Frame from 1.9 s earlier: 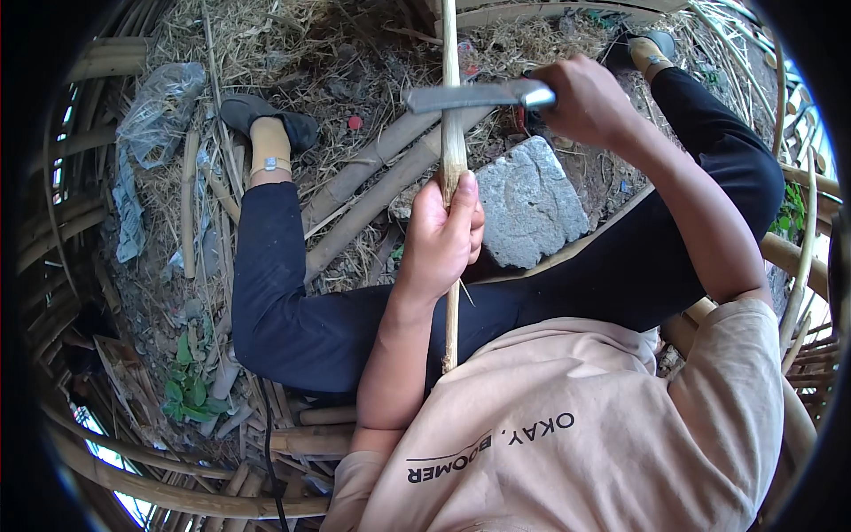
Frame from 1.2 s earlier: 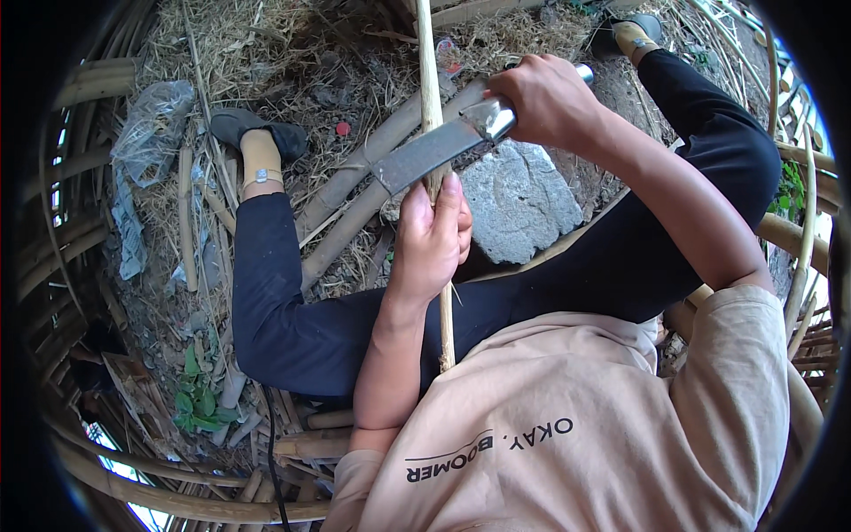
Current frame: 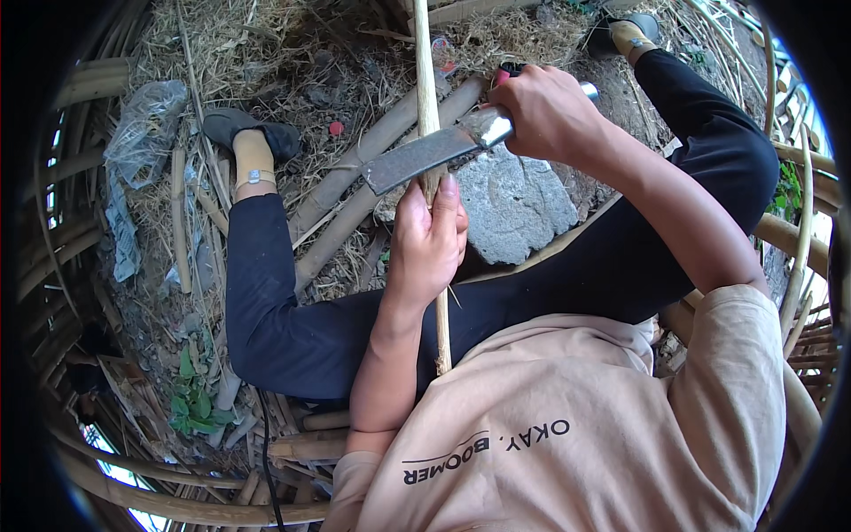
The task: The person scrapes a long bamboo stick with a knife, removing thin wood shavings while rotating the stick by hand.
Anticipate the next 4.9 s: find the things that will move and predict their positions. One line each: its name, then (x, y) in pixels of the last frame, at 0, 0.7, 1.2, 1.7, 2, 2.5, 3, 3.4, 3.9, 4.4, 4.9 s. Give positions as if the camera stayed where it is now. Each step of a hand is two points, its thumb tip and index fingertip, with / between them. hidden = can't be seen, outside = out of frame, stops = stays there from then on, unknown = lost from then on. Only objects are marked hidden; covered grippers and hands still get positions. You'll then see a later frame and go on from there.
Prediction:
long thin bamboo stick: (431, 176) (429, 175) (428, 164) (432, 170) (434, 161) (421, 134) (429, 152) (433, 161) (428, 156) (422, 157) (426, 151)
broad-bladed knife with metal handle: (473, 136) (473, 132) (483, 69) (469, 135) (488, 92) (467, 143) (483, 76) (473, 115) (484, 69) (462, 124) (468, 159)
right hand: (513, 119)/(513, 110) (516, 126)/(510, 116) (532, 77)/(530, 70) (510, 134)/(508, 126) (520, 98)/(519, 87) (504, 138)/(507, 125) (518, 86)/(513, 77) (509, 103)/(507, 98) (518, 82)/(506, 73) (493, 139)/(499, 121) (507, 150)/(515, 144)

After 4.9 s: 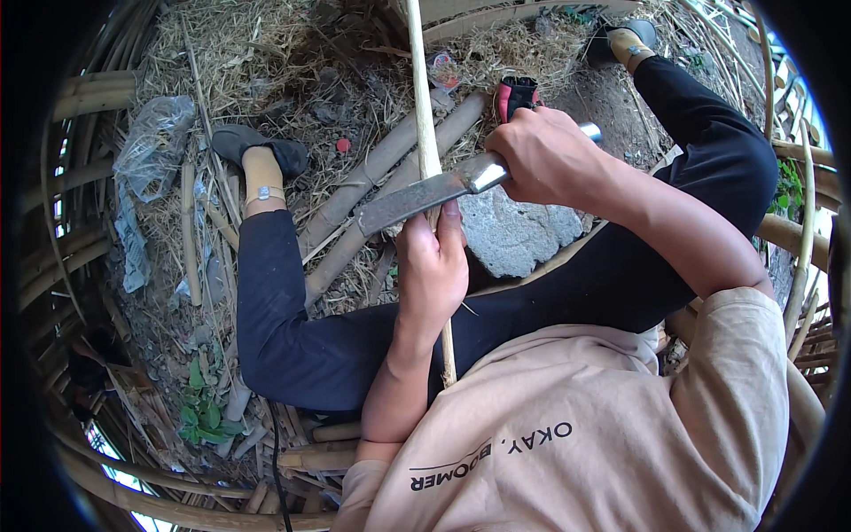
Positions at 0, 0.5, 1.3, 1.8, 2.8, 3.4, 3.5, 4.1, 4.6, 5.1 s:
long thin bamboo stick: (429, 170) (428, 178) (418, 181) (428, 177) (440, 171) (421, 151) (423, 150) (425, 160) (427, 168) (426, 146)
broad-bladed knife with metal handle: (471, 177) (477, 109) (467, 145) (516, 21) (465, 144) (473, 153) (474, 155) (472, 146) (478, 86) (474, 146)
left hand: (450, 203)/(452, 205) (446, 197)/(448, 219) (437, 188)/(446, 209) (445, 198)/(446, 216) (426, 198)/(459, 199) (404, 192)/(443, 200) (407, 193)/(446, 201) unknown
right hand: (508, 167)/(515, 160) (512, 106)/(514, 96) (507, 141)/(506, 133) (539, 42)/(543, 36) (488, 159)/(511, 143) (506, 157)/(516, 144) (510, 156)/(517, 147) (511, 133)/(509, 123) (515, 100)/(513, 93) (510, 134)/(509, 129)

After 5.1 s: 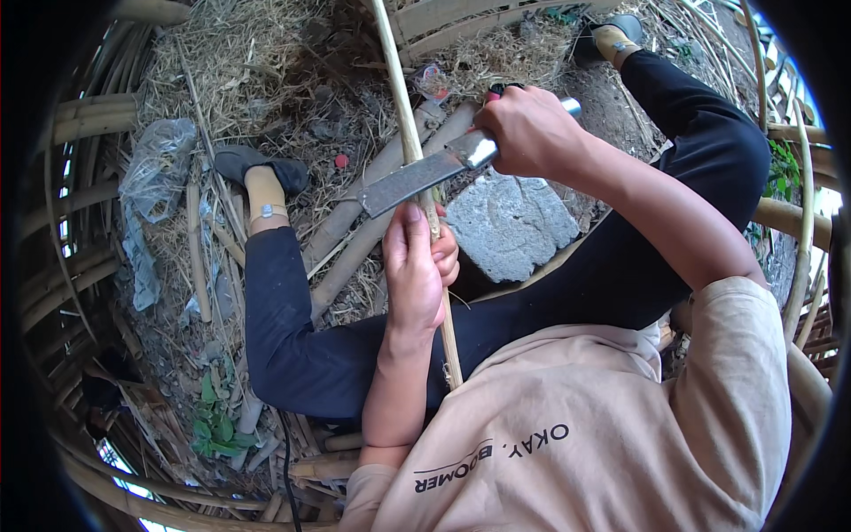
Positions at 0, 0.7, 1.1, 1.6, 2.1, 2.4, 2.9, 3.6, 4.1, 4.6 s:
long thin bamboo stick: (415, 160) (431, 198) (415, 186) (424, 187) (415, 167) (414, 172) (420, 193) (416, 188) (424, 188) (405, 170)
broad-bladed knife with metal handle: (464, 156) (467, 161) (470, 107) (481, 76) (465, 163) (459, 172) (459, 148) (460, 135) (505, 22) (458, 168)
right hand: (497, 141)/(497, 136) (498, 154)/(496, 147) (501, 90)/(503, 85) (495, 88)/(498, 82) (499, 161)/(501, 152) (494, 168)/(498, 160) (492, 139)/(492, 133) (490, 124)/(482, 114) (515, 52)/(518, 49) (492, 164)/(491, 157)

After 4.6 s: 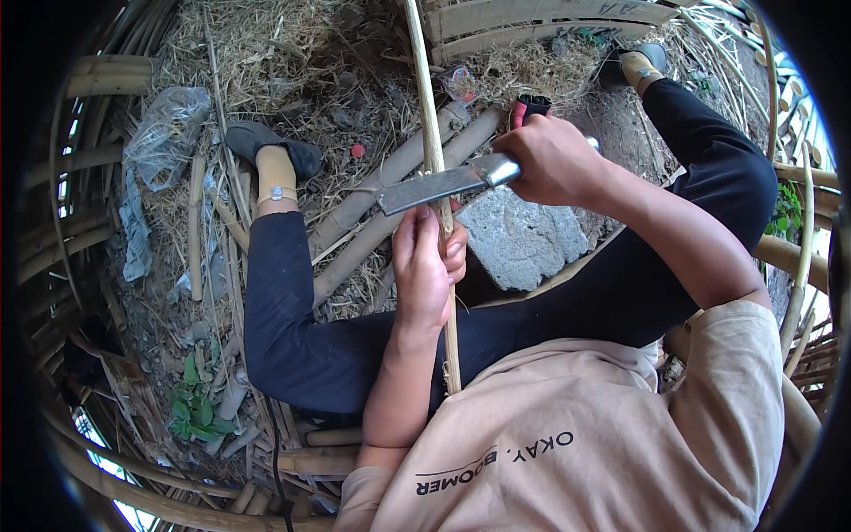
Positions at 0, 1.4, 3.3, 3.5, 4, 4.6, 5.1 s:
long thin bamboo stick: (435, 166) (438, 184) (444, 195) (446, 193) (445, 196) (442, 175) (441, 175)
broad-bladed knife with metal handle: (483, 172) (476, 141) (486, 158) (483, 163) (483, 166) (483, 185) (484, 187)
left hand: (422, 205)/(455, 206) (425, 204)/(458, 212) (419, 202)/(465, 206) (414, 204)/(463, 206) (416, 204)/(465, 206) (427, 206)/(469, 212) (434, 203)/(466, 221)
right hand: (517, 172)/(516, 165) (511, 136)/(511, 130) (515, 150)/(517, 142) (509, 165)/(518, 157) (507, 168)/(516, 161) (519, 183)/(524, 172) (517, 191)/(526, 179)

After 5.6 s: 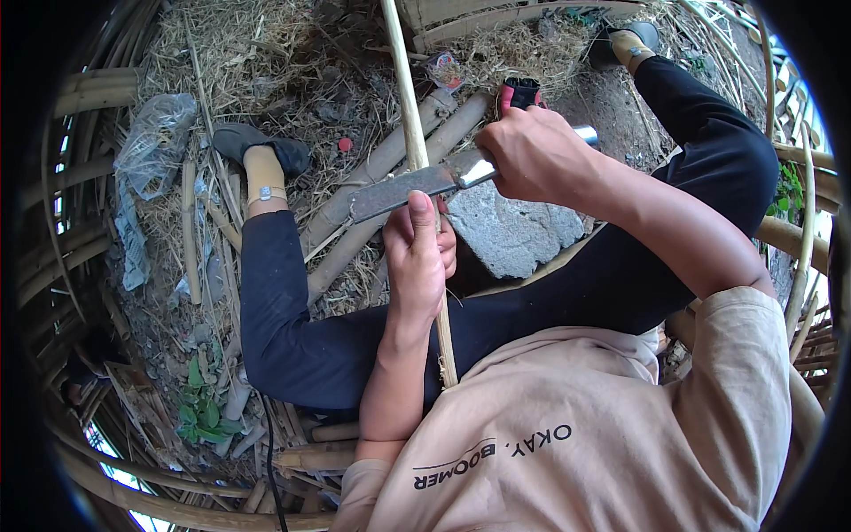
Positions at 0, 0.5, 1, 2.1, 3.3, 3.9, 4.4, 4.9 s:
long thin bamboo stick: (418, 162) (419, 184) (419, 178) (418, 165) (402, 150) (411, 175) (438, 180) (430, 174)
broad-bladed knife with metal handle: (463, 170) (457, 153) (465, 116) (466, 171) (450, 146) (457, 117) (489, 34) (482, 92)
left hand: (409, 188)/(445, 212) (413, 191)/(442, 208) (428, 196)/(447, 213) (409, 196)/(445, 200) (402, 182)/(431, 208) (418, 190)/(435, 214) (443, 202)/(460, 222) (433, 196)/(457, 208)
right hand: (500, 164)/(507, 158) (500, 146)/(501, 140) (512, 102)/(506, 94) (496, 181)/(508, 165) (487, 137)/(488, 134) (490, 107)/(494, 104) (529, 45)/(522, 39) (520, 97)/(517, 88)

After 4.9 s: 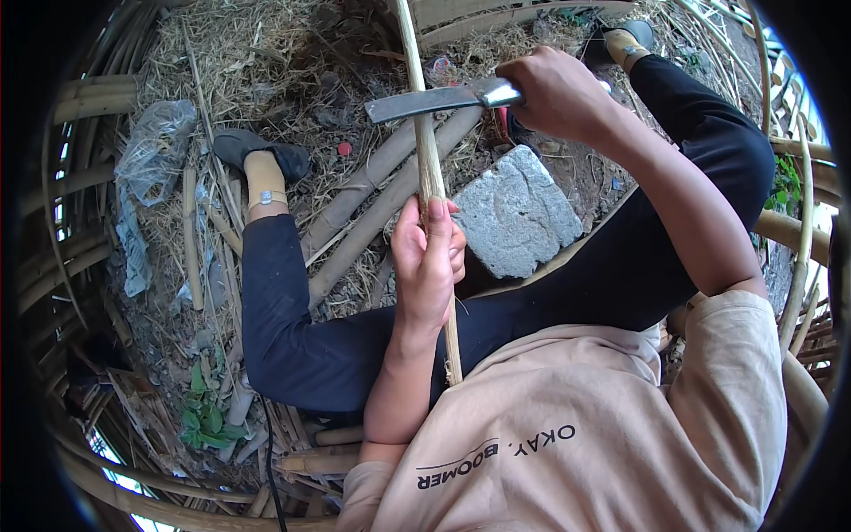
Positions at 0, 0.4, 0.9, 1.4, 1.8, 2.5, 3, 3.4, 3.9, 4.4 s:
broad-bladed knife with metal handle: (479, 94) (476, 106) (473, 109) (522, 108) (569, 80) (482, 139) (493, 59) (474, 102) (473, 148) (475, 143)
left hand: (432, 196)/(457, 208) (437, 197)/(459, 209) (445, 199)/(459, 208) (443, 200)/(458, 205) (444, 200)/(452, 203) (451, 204)/(455, 202) (459, 207)/(454, 202) (458, 206)/(454, 198) (456, 208)/(455, 186) (456, 206)/(456, 181)
right hand: (517, 98)/(513, 89) (516, 108)/(511, 99) (500, 127)/(504, 116) (544, 154)/(571, 134) (591, 98)/(599, 80) (525, 137)/(528, 124) (534, 77)/(529, 66) (507, 113)/(511, 100) (500, 161)/(518, 141) (503, 157)/(521, 136)

